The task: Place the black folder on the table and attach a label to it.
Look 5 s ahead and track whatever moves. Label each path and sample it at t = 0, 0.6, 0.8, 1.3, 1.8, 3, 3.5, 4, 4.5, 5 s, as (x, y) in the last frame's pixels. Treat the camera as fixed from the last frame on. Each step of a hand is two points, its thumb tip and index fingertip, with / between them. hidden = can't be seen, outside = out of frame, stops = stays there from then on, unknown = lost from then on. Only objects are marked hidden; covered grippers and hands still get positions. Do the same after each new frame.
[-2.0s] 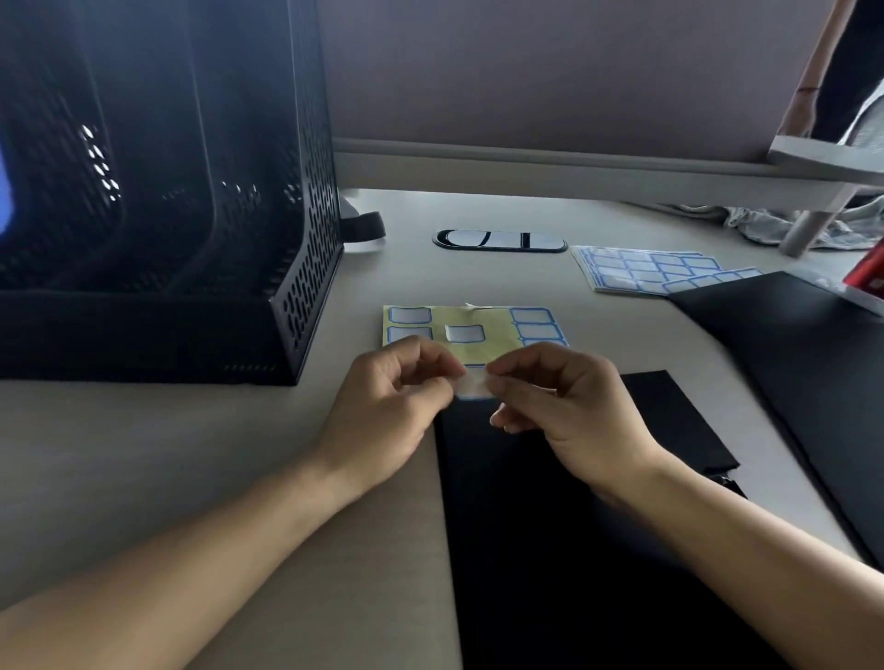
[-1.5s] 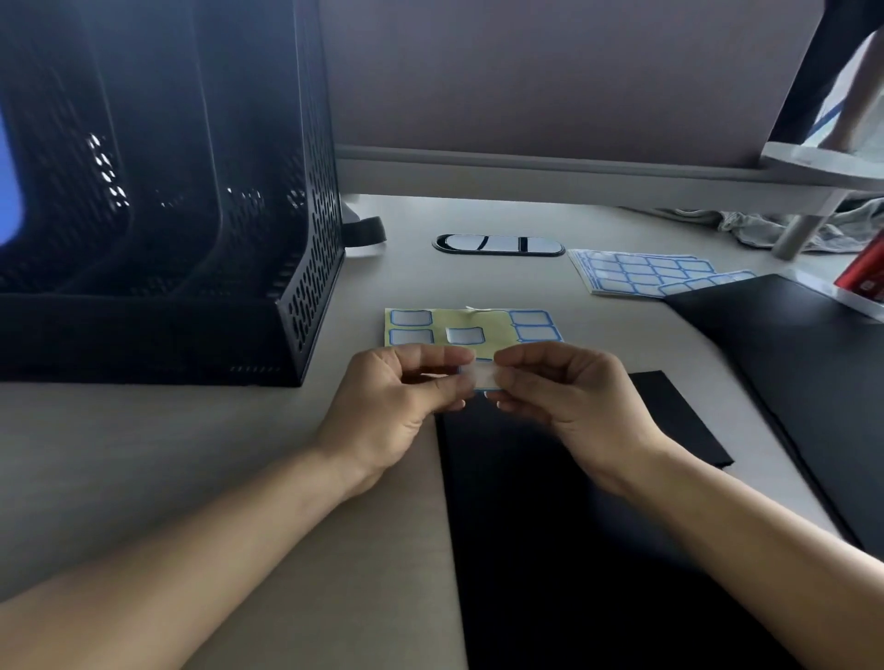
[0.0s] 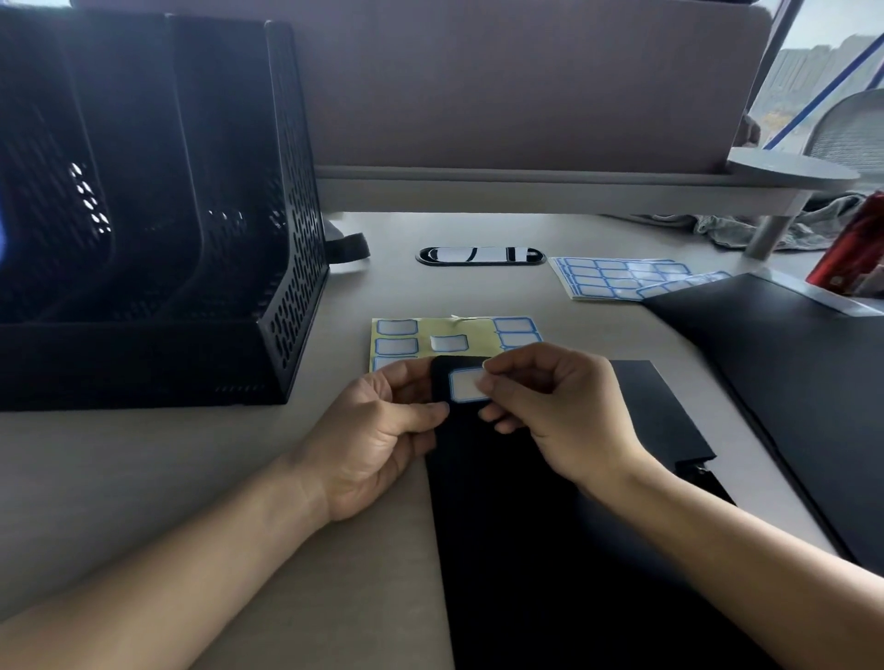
left hand: (450, 415)/(466, 367) (458, 419)/(464, 364) (455, 415)/(465, 364) (454, 414)/(484, 369) (460, 382)/(471, 367) (451, 385)/(460, 366) (452, 385)/(460, 361) (450, 384)/(460, 363) (454, 376)/(463, 366) (463, 379)/(468, 371)
right hand: (481, 381)/(485, 376) (480, 380)/(486, 379) (479, 380)/(484, 381) (481, 377)/(487, 380) (479, 382)/(484, 382) (485, 371)/(500, 366) (495, 366)/(516, 369) (493, 365)/(512, 370) (493, 366)/(510, 371) (484, 377)/(500, 382)

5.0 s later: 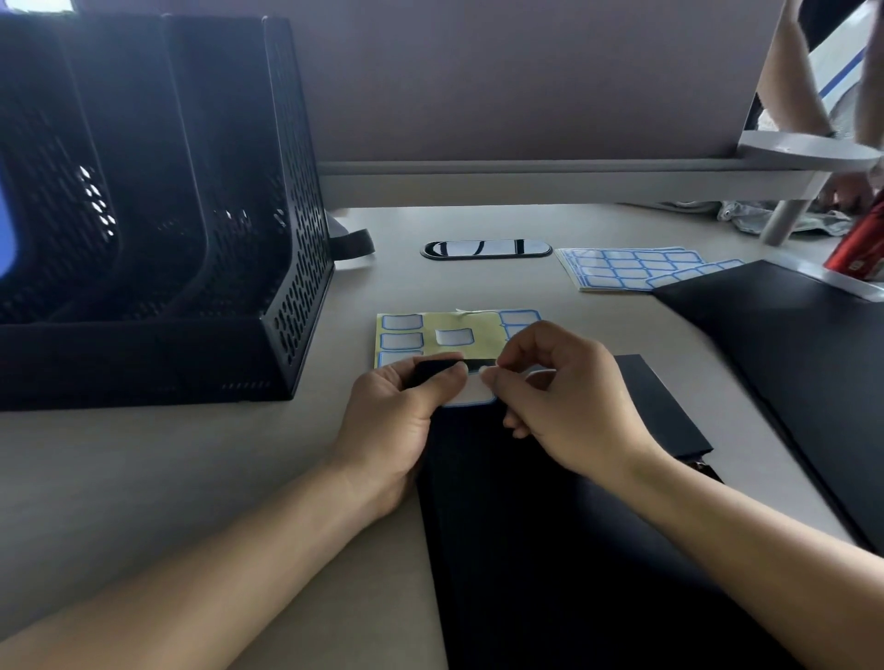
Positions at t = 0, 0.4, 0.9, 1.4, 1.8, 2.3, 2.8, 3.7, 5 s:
black folder: (580, 522) (582, 518) (583, 518) (583, 515) (592, 519) (586, 514) (584, 520) (588, 519) (579, 482)
blue-bordered white label: (472, 387) (469, 391) (473, 391) (472, 390) (476, 392) (469, 395) (470, 394) (471, 396) (390, 292)
left hand: (467, 372)/(471, 364) (462, 371)/(467, 353) (469, 366)/(486, 371) (468, 376)/(493, 384) (470, 395)/(503, 397) (481, 377)/(493, 396) (480, 409)/(500, 389) (470, 351)/(455, 403) (385, 269)/(365, 325)
right hand: (487, 369)/(504, 373) (473, 362)/(483, 355) (469, 361)/(478, 348) (472, 389)/(482, 353) (475, 393)/(496, 361) (469, 410)/(487, 379) (470, 397)/(482, 376) (479, 395)/(486, 370) (664, 368)/(656, 395)

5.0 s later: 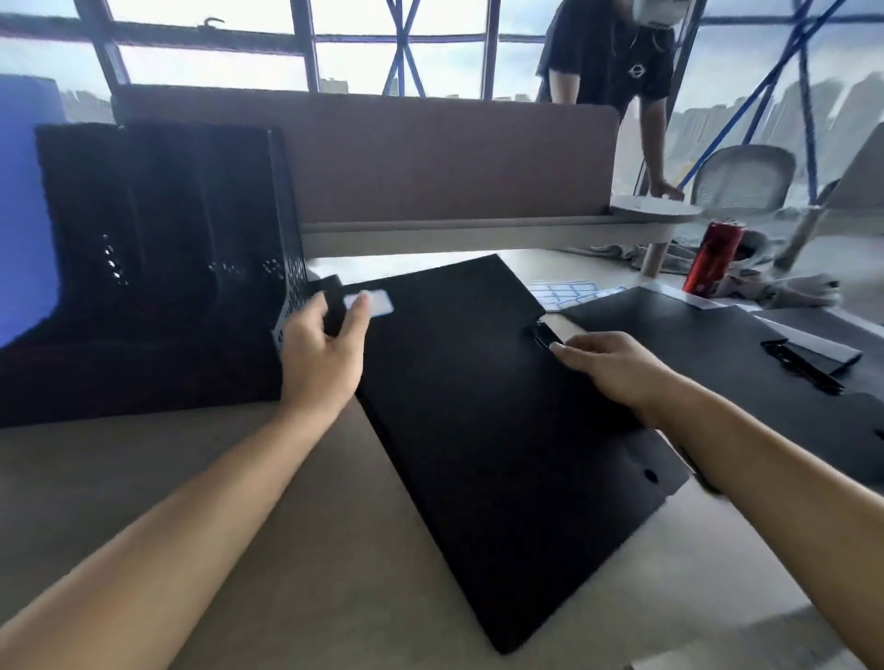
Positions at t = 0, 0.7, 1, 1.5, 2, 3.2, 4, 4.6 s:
black folder: (497, 421) (431, 256) (254, 133) outside outside outside (51, 189) (26, 220)
left hand: (365, 289)/(353, 326) (360, 315)/(372, 282) (187, 233)/(199, 183) outside outside outside (56, 250)/(55, 217) (10, 291)/outside
right hand: (547, 348)/(546, 368) (455, 230)/(520, 182) (208, 92)/(342, 48) outside outside outside outside/(35, 120) outside/(20, 169)

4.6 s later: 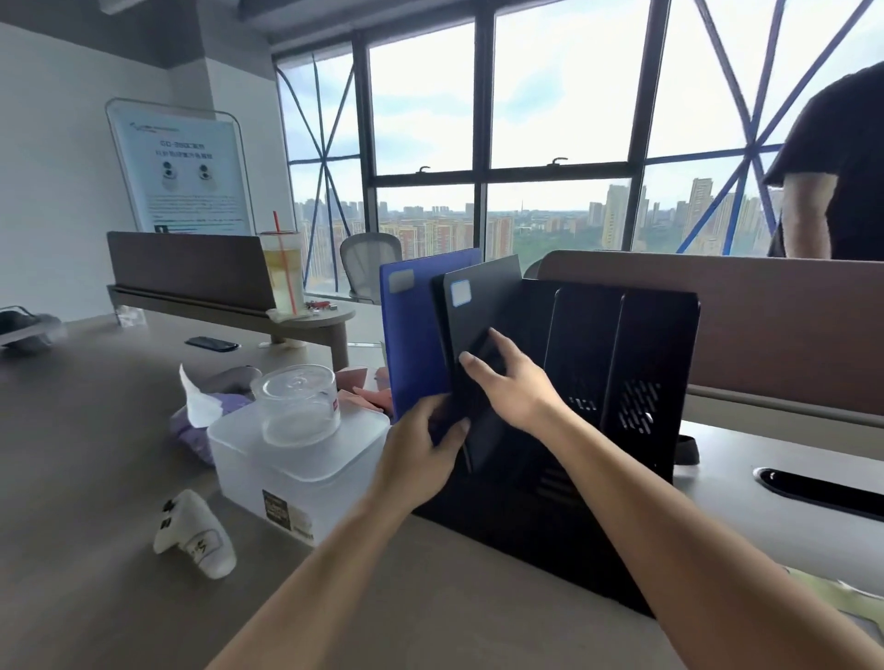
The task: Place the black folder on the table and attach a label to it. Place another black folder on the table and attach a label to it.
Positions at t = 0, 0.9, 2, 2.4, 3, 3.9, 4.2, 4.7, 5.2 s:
blue-bordered white label: (848, 621) (848, 621) (848, 621) (848, 621) (848, 621) (848, 621) (829, 613) (853, 618) (866, 583)
left hand: (463, 421)/(455, 398) outside outside outside outside outside/(803, 620) outside/(802, 623) stops
right hand: (465, 350)/(489, 323) outside unknown

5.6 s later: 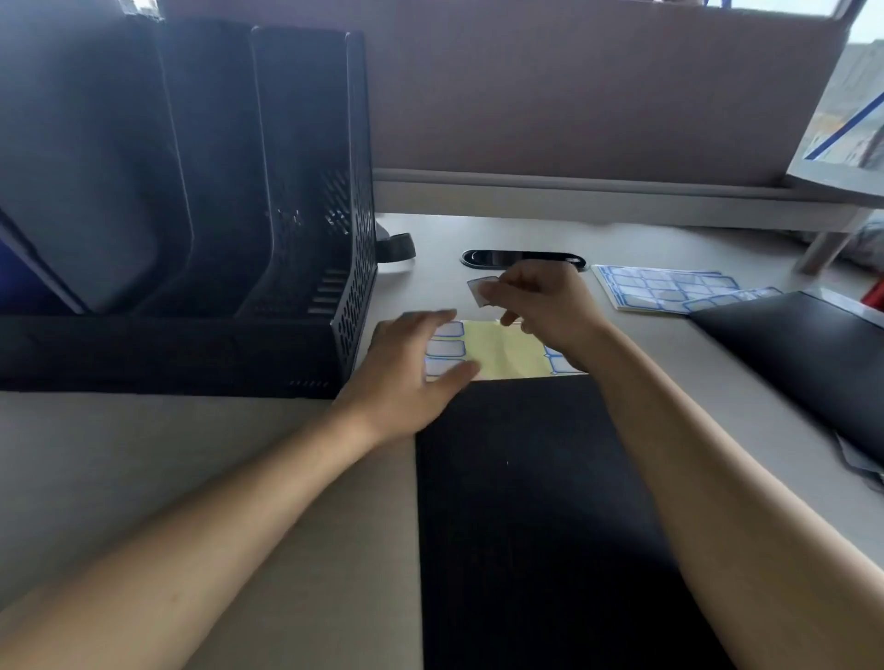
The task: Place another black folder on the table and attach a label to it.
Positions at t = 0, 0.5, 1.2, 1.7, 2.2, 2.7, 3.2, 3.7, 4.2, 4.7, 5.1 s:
black folder: (550, 525) (550, 525) (550, 525) (550, 525) (550, 525) (550, 525) (550, 525) (567, 538) (568, 539) (637, 598) (638, 592)
blue-bordered white label: (485, 292) (437, 291) (451, 293) (451, 305) (462, 325) (476, 347) (475, 375) (470, 383) (477, 377) (503, 443) (493, 463)
left hand: (477, 364)/(454, 317) (440, 300)/(447, 288) (431, 298)/(436, 295) (434, 305)/(441, 307) (443, 312)/(456, 321) (459, 339)/(464, 336) (426, 399)/(429, 393) (425, 397)/(430, 394) (421, 381)/(427, 365) (468, 424)/(473, 411) (461, 527)/(472, 477)
right hand: (480, 286)/(492, 303) (446, 282)/(463, 299) (470, 279)/(462, 296) (458, 279)/(480, 306) (482, 320)/(477, 330) (489, 349)/(487, 356) (483, 373)/(487, 376) (461, 383)/(482, 387) (465, 377)/(488, 380) (501, 432)/(513, 443) (495, 445)/(506, 462)

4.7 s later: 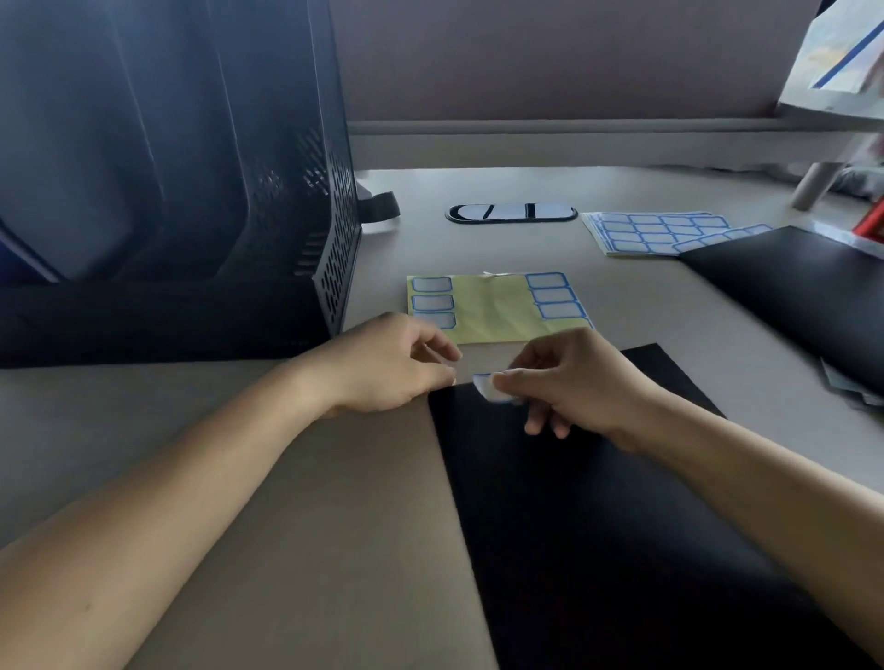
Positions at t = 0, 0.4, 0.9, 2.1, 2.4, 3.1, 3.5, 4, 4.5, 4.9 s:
blue-bordered white label: (495, 388) (486, 408) stops
left hand: (458, 372)/(463, 360) (456, 467)/(465, 422) (430, 439)/(439, 428) (459, 459)/(454, 410) (465, 473)/(453, 424) (481, 503)/(468, 425) (491, 500)/(475, 425) (497, 507)/(482, 421) (493, 500)/(475, 422) (490, 496)/(477, 421)
right hand: (491, 378)/(504, 388) (486, 390)/(498, 406) (482, 385)/(487, 397) (483, 393)/(488, 404) (483, 392)/(488, 404) (488, 382)/(496, 394) (495, 386)/(503, 387) (491, 391)/(498, 389) (503, 389)/(494, 378) (497, 392)/(496, 380)

